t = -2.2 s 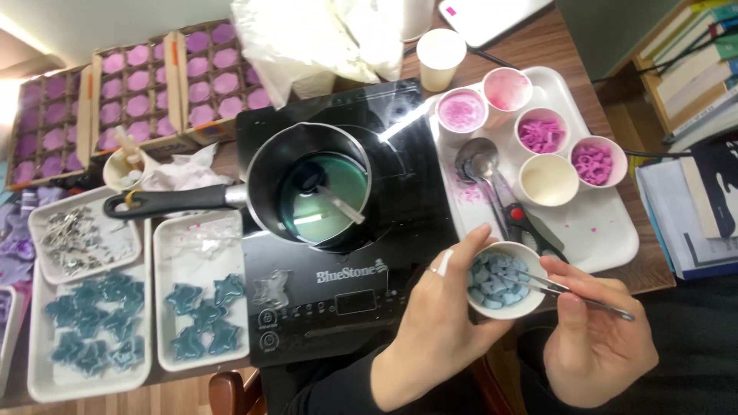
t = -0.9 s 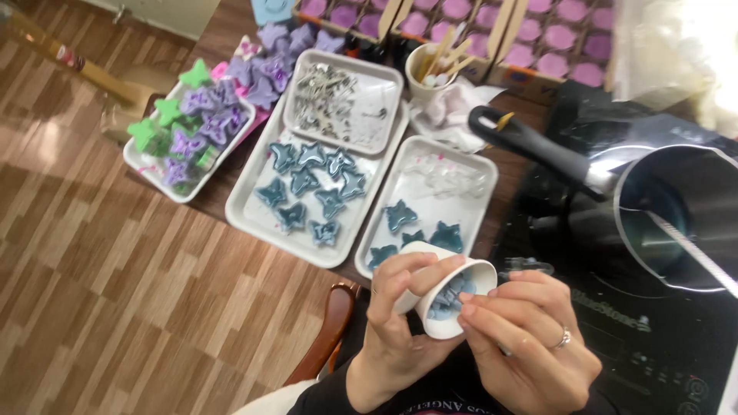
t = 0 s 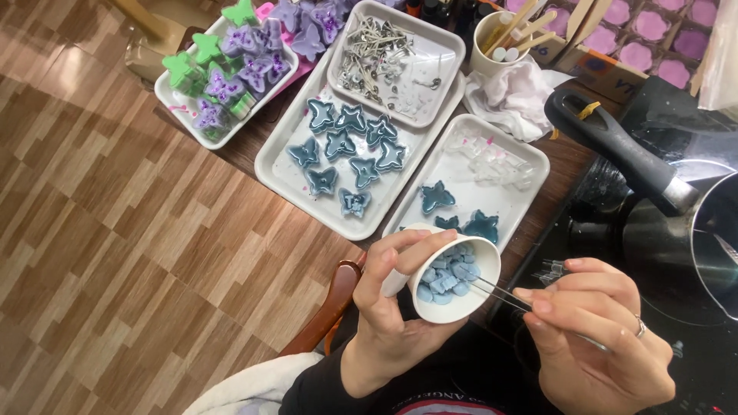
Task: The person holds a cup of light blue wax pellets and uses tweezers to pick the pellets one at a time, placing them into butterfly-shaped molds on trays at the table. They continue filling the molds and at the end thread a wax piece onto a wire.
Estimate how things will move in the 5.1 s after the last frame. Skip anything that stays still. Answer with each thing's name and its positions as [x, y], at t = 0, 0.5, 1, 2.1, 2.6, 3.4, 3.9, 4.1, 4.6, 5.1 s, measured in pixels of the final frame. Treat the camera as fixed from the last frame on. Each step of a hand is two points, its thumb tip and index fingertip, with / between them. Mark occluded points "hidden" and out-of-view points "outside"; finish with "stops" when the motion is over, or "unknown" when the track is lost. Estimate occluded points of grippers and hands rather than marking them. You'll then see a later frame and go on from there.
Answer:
white paper cup of light blue wax pellets: [453, 279] [464, 294] [466, 302] [436, 266] [440, 265] [432, 256] [435, 260] [443, 264] [447, 280] [431, 264]
metal tweezers: [530, 309] [498, 308] [523, 312] [497, 263] [499, 258] [492, 259] [522, 254] [521, 273] [568, 285] [519, 261]
left hand: [483, 289]/[394, 252] [493, 309]/[407, 262] [492, 322]/[411, 258] [472, 267]/[397, 274] [474, 267]/[390, 271] [468, 253]/[386, 289] [472, 265]/[357, 252] [480, 277]/[366, 240] [474, 305]/[370, 219] [467, 267]/[389, 255]
right hand: [522, 300]/[545, 294] [497, 318]/[514, 315] [513, 304]/[528, 298] [495, 259]/[497, 245] [501, 255]/[504, 248] [461, 258]/[472, 243] [515, 251]/[531, 235] [508, 267]/[525, 255] [561, 278]/[574, 269] [509, 251]/[525, 252]

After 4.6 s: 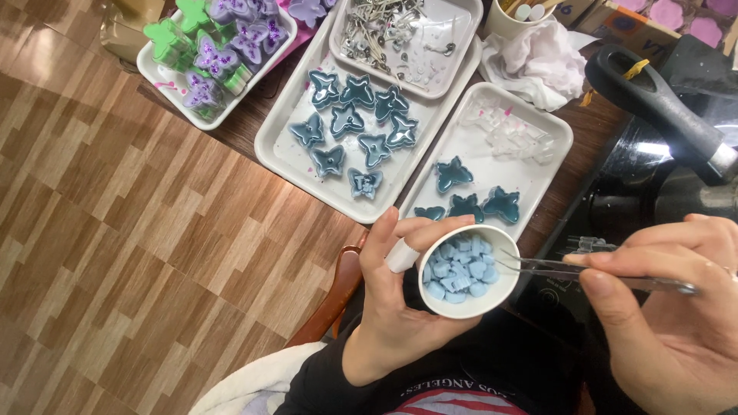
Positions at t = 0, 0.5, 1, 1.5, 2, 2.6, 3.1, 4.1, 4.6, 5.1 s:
white paper cup of light blue wax pellets: [468, 271] [453, 255] [450, 254] [453, 263] [449, 245] [432, 241] [339, 208] [232, 181] stops
metal tweezers: [594, 273] [543, 249] [498, 266] [560, 282] [524, 267] [502, 265] [492, 209] [333, 152] stops
light blue wax piece: hidden hidden hidden hidden hidden hidden [409, 184] [317, 149] [286, 138] [290, 140]
left hand: [493, 295]/[387, 207] [486, 255]/[412, 248] [480, 254]/[390, 251] [489, 270]/[375, 246] [482, 246]/[429, 243] [461, 249]/[381, 225] [383, 219]/[245, 188] [281, 185]/[139, 183] stops
right hand: [584, 266]/[601, 257] [532, 238]/[551, 239] [510, 269]/[517, 279] [554, 272]/[570, 261] [502, 252]/[527, 246] [486, 249]/[507, 247] [491, 203]/[501, 194] [335, 160]/[329, 149] [328, 154]/[321, 146] [331, 155]/[326, 148]

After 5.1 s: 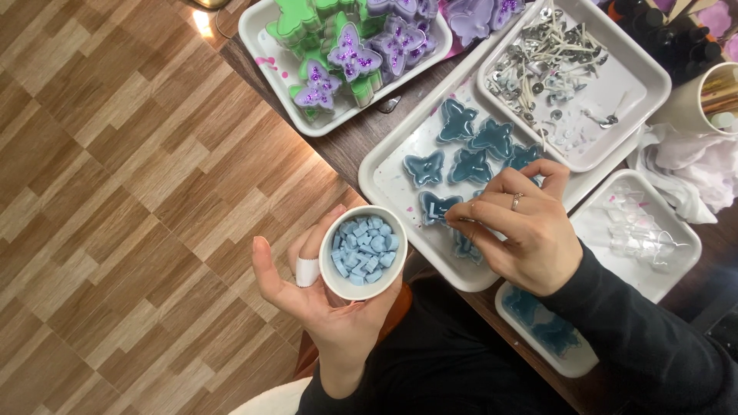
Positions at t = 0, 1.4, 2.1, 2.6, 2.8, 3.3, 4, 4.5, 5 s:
white paper cup of light blue wax pellets: [362, 252] [362, 253] [389, 264] [424, 286] [427, 287] [425, 286] [425, 282] stops
metal tweezers: [460, 219] [463, 222] [533, 282] [493, 308] [496, 308] [500, 304] [496, 289] [492, 305] [489, 304]
light blue wax piece: [431, 210] [434, 212] [421, 223] stops
left hand: [403, 256]/[257, 241] [404, 257]/[258, 242] [428, 271]/[300, 250] [460, 293]/[365, 293] [462, 294]/[368, 294] [459, 290]/[364, 304] [461, 288]/[376, 308] [459, 287]/[372, 309] [454, 280]/[372, 305]
right hand: [456, 227]/[456, 219] [462, 229]/[459, 224] [535, 285]/[538, 281] [496, 323]/[501, 314] [480, 313]/[493, 299] [487, 311]/[498, 299] [489, 290]/[494, 280] [488, 310]/[499, 297] [488, 319]/[493, 304]

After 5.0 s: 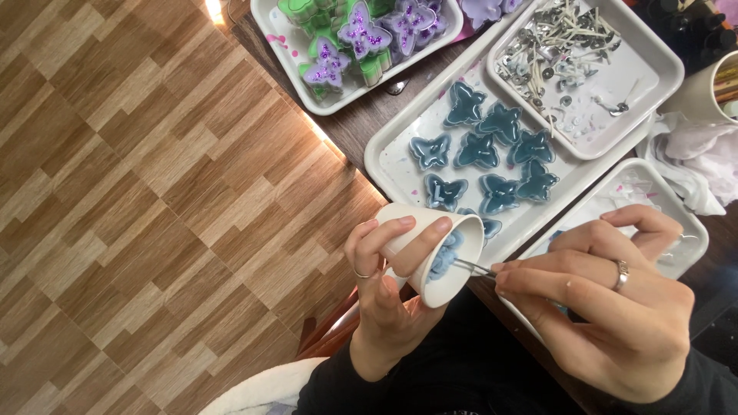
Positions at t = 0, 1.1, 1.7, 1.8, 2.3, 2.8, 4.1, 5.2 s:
white paper cup of light blue wax pellets: [438, 252] [439, 247] [384, 216] [383, 215] [387, 218] [388, 219] [388, 220] [474, 284]
metal tweezers: [507, 278] [524, 276] [524, 203] [516, 201] [512, 194] [510, 195] [512, 194] [632, 334]
light blue wax piece: hidden [459, 257] [472, 196] [467, 196] [466, 188] [464, 189] [466, 187] [468, 206]
left hand: [468, 258]/[393, 270] [477, 260]/[385, 254] [417, 225]/[286, 199] [417, 224]/[283, 197] [420, 225]/[289, 199] [421, 224]/[288, 202] [420, 223]/[286, 207] [505, 308]/[400, 248]
right hand: [505, 293]/[512, 277] [530, 287]/[531, 274] [528, 210]/[529, 201] [517, 211]/[514, 200] [503, 205]/[499, 192] [502, 205]/[498, 193] [508, 204]/[503, 195] [640, 350]/[655, 353]

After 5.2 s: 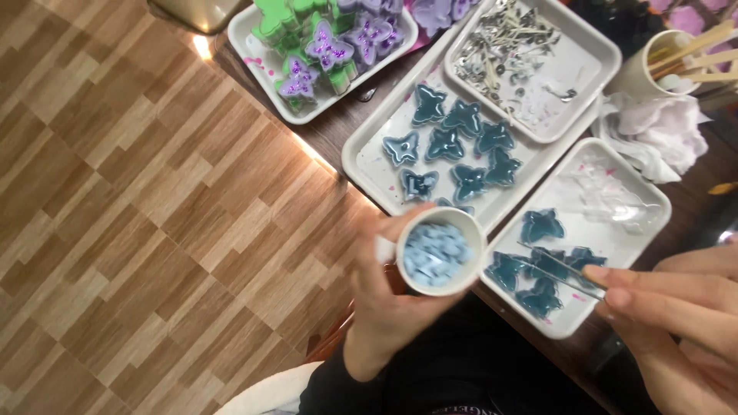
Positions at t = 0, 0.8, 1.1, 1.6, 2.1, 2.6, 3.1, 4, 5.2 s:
white paper cup of light blue wax pellets: [441, 250] outside outside outside outside outside outside outside [622, 369]
metal tweezers: [588, 285] outside outside outside outside outside outside outside [626, 410]
left hand: [477, 277]/[366, 216] outside outside outside outside outside outside outside [615, 367]/[624, 343]
right hand: [599, 299]/[607, 296] outside outside outside outside outside outside outside outside

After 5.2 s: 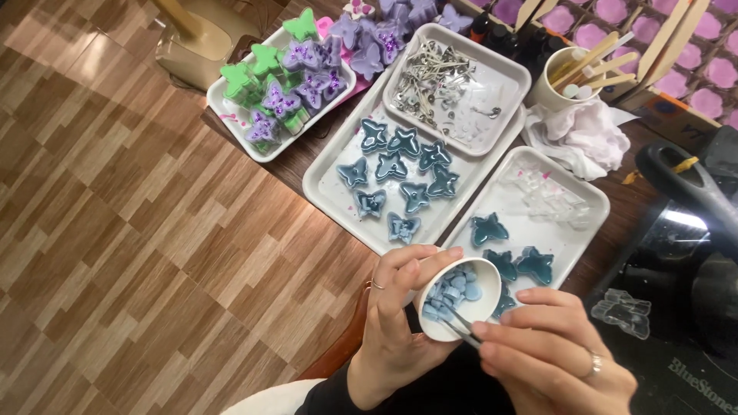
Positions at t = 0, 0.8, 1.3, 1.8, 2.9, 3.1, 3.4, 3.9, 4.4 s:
white paper cup of light blue wax pellets: [458, 297] [439, 263] [434, 265] [435, 272] [436, 267] [440, 268] [445, 271] [452, 281] [455, 284]
metal tweezers: [470, 333] [470, 291] [495, 273] [528, 283] [499, 294] [480, 293] [486, 291] [497, 302] [491, 286]
left hand: [484, 310]/[415, 262] [468, 273]/[395, 236] [467, 276]/[382, 233] [471, 291]/[374, 235] [466, 274]/[384, 236] [469, 273]/[392, 238] [479, 282]/[391, 238] [487, 310]/[382, 222] [491, 309]/[389, 227]
right hand: [472, 351]/[488, 342] [460, 285]/[473, 278] [511, 267]/[507, 256] [533, 272]/[542, 263] [506, 284]/[513, 275] [470, 290]/[485, 280] [479, 283]/[492, 275] [487, 294]/[507, 288] [479, 274]/[492, 271]

